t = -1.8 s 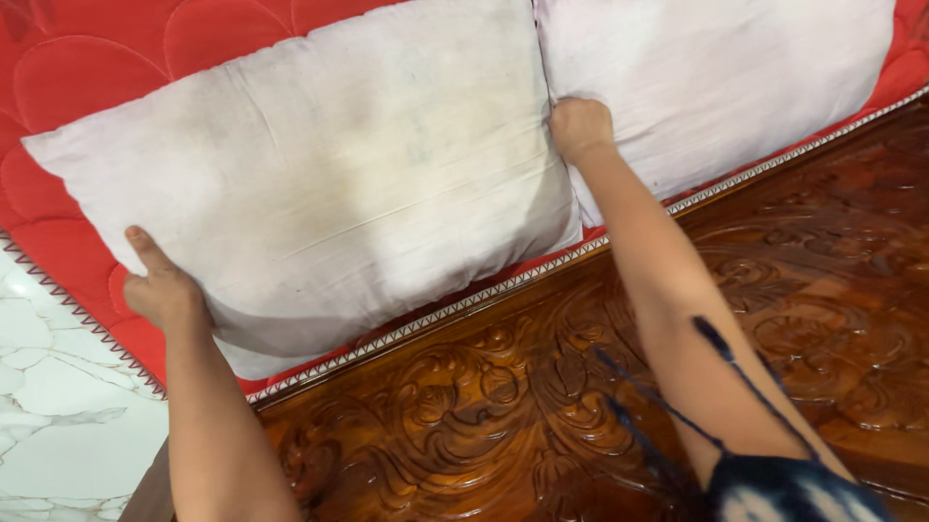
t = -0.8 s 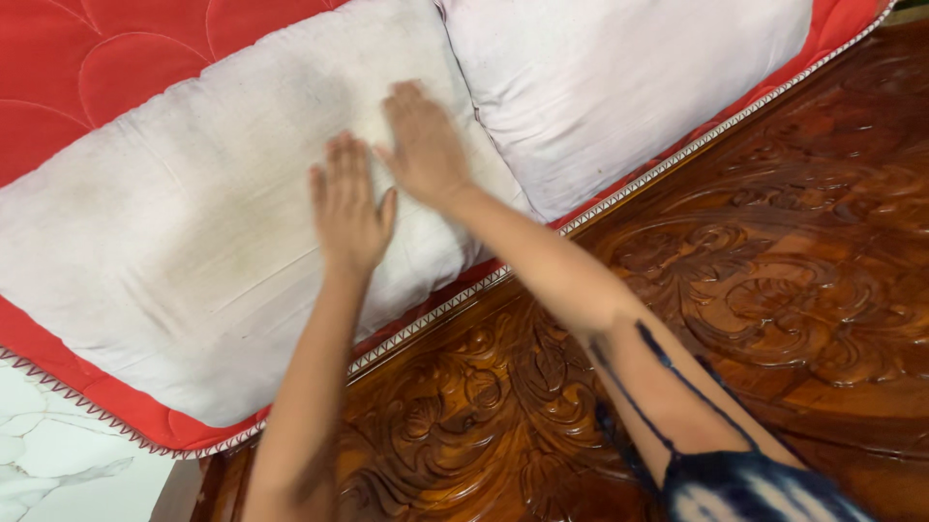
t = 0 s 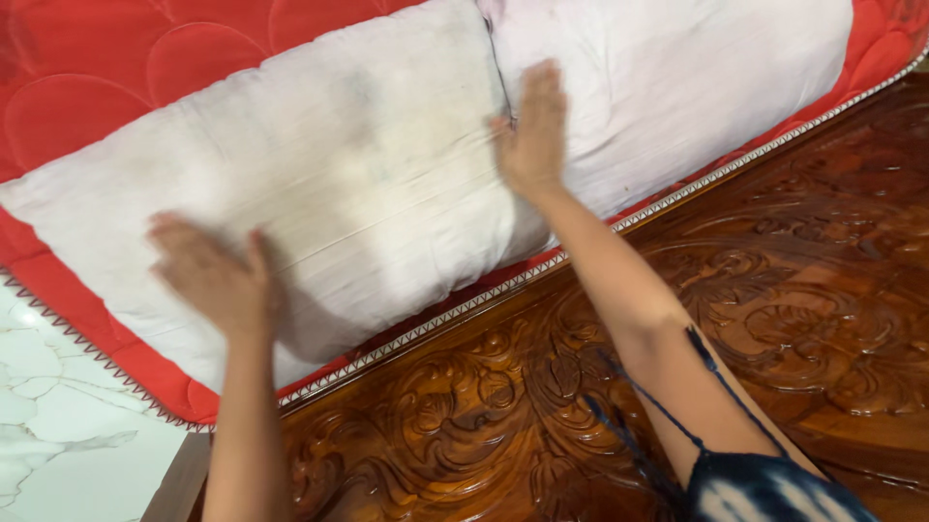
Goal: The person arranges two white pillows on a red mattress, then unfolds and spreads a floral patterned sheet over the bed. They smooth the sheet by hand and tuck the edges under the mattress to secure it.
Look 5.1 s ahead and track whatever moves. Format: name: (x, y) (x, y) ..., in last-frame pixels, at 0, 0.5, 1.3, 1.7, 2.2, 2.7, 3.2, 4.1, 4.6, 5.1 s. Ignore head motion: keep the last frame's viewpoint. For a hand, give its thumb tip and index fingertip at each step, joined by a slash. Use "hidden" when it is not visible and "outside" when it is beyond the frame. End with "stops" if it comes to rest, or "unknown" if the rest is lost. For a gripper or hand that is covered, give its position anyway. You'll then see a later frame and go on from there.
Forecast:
yellowed white pillow: (283, 196) (283, 196) (283, 196) (283, 196) (283, 196) (283, 196) (338, 196) (350, 166) (363, 165) (363, 165)
pinkish white pillow: (668, 84) (668, 84) (668, 84) (668, 84) (668, 84) (668, 84) (668, 84) (668, 84) (668, 84) (551, 87)
left hand: (255, 225)/(166, 213) (257, 235)/(186, 200) outside outside outside (34, 458)/outside (189, 186)/(133, 107) (318, 169)/(323, 101) (430, 157)/(446, 94) (426, 155)/(441, 96)
right hand: (492, 113)/(532, 64) (357, 199)/(347, 124) (218, 475)/(87, 453) (289, 440)/(182, 449) (190, 453)/(159, 368) (260, 327)/(336, 294) (380, 289)/(409, 308) (423, 270)/(454, 289) (493, 236)/(503, 251) (553, 176)/(572, 202)

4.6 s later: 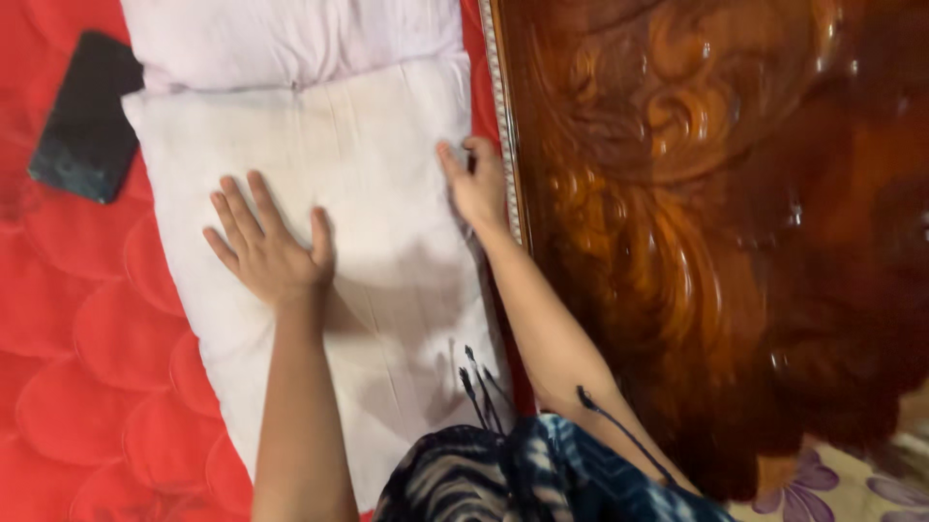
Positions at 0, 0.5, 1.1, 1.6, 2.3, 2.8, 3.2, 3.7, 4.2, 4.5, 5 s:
pinkish white pillow: (298, 36) (261, 17) (287, 24) (256, 19) stops
black smartphone: (87, 119) (87, 119) (87, 119) (87, 119) (114, 109) (71, 167) (32, 221) outside stops
right hand: (439, 150)/(466, 137) (387, 47)/(430, 25) (453, 41)/(467, 33) (313, 170)/(334, 110) (324, 168)/(338, 116) (325, 164)/(338, 113) (323, 163)/(337, 113) (367, 288)/(377, 243) (473, 383)/(503, 345) (450, 463)/(469, 420) outside

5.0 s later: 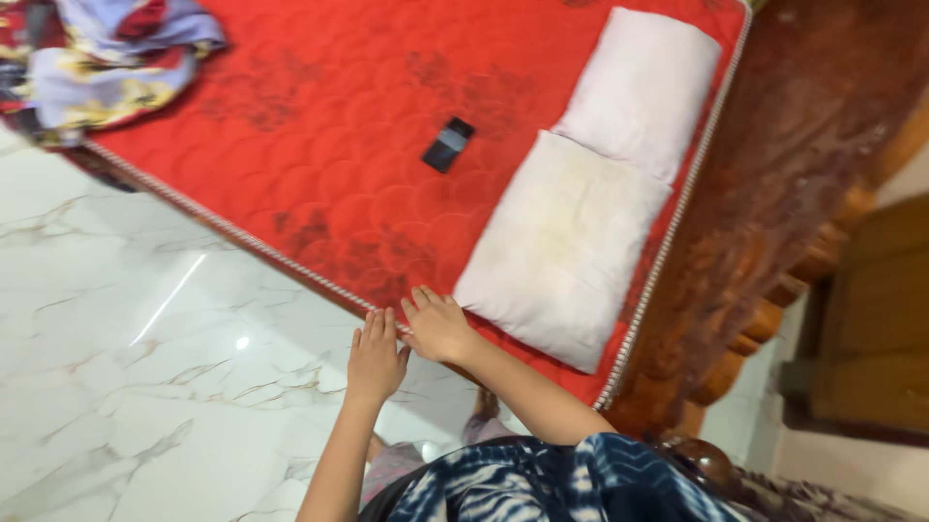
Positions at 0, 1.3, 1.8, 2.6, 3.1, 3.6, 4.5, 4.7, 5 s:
black smartphone: (449, 144) (449, 144) (456, 137) (274, 143) outside outside outside outside outside
left hand: (406, 349)/(386, 310) (290, 238)/(285, 206) (324, 189)/(321, 168) (220, 218)/(209, 200) (24, 259)/(7, 249) outside outside outside outside
right hand: (407, 341)/(407, 298) (385, 175)/(411, 175) (432, 158)/(472, 168) (274, 176)/(304, 147) (1, 183)/(15, 127) outside outside outside outside

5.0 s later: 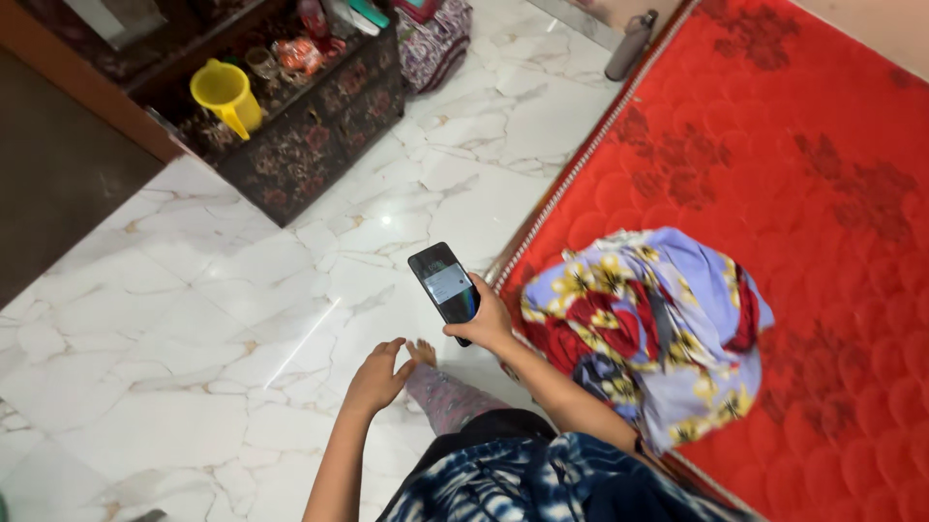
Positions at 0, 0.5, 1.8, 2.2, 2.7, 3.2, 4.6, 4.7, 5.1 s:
black smartphone: (447, 286) (415, 171) outside outside outside outside outside stops
floral patterned sheet: (646, 334) (646, 334) (646, 334) (646, 334) (646, 334) (646, 334) (646, 334) (628, 313) (656, 313)
left hand: (414, 362)/(402, 340) (381, 272)/(375, 253) (645, 446)/(658, 430) (749, 489)/(753, 473) (829, 484)/(828, 465) (833, 480)/(825, 459) (634, 465)/(622, 444) (636, 453)/(624, 433) (632, 394)/(613, 355)
right hand: (446, 328)/(469, 273) (414, 233)/(445, 186) (683, 507)/outside outside outside outside (642, 396)/(644, 381) (631, 387)/(633, 369) (631, 314)/(621, 303)

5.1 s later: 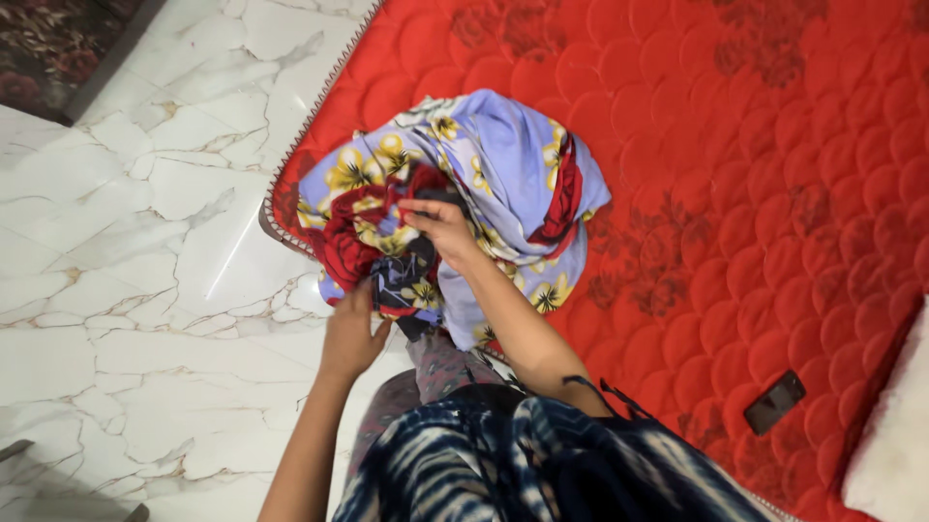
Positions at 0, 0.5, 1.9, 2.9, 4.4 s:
floral patterned sheet: (453, 215) (441, 213) (397, 192) (374, 142) (418, 134)
left hand: (392, 319)/(365, 277) (288, 180)/(305, 169) (182, 82)/outside outside outside
right hand: (409, 220)/(403, 206) (402, 185)/(409, 105) (210, 113)/(241, 23) (124, 37)/(156, 6) (108, 179)/(153, 218)

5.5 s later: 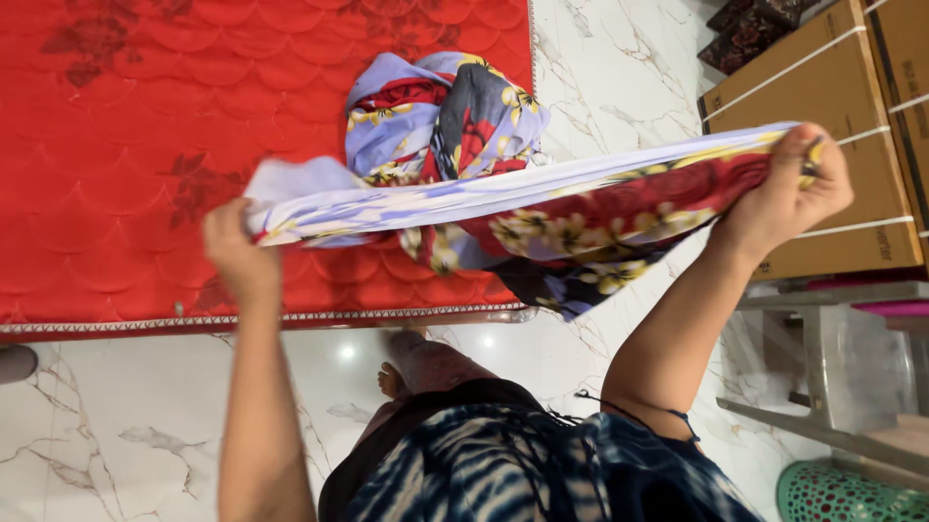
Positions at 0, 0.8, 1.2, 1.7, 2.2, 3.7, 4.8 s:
floral patterned sheet: (472, 196) (415, 149) (374, 121) (345, 137) (317, 139) (308, 102) (300, 144)
left hand: (258, 229)/(247, 201) (129, 183)/(110, 152) (351, 175)/(359, 145) (167, 154)/(176, 128) (83, 113)/(36, 66) (265, 192)/(263, 91) (24, 122)/(42, 107)
right hand: (801, 128)/(772, 160) (571, 61)/(569, 57) (403, 148)/(383, 133) (568, 133)/(570, 129) (471, 161)/(473, 161) (250, 181)/(253, 87) (367, 152)/(367, 133)

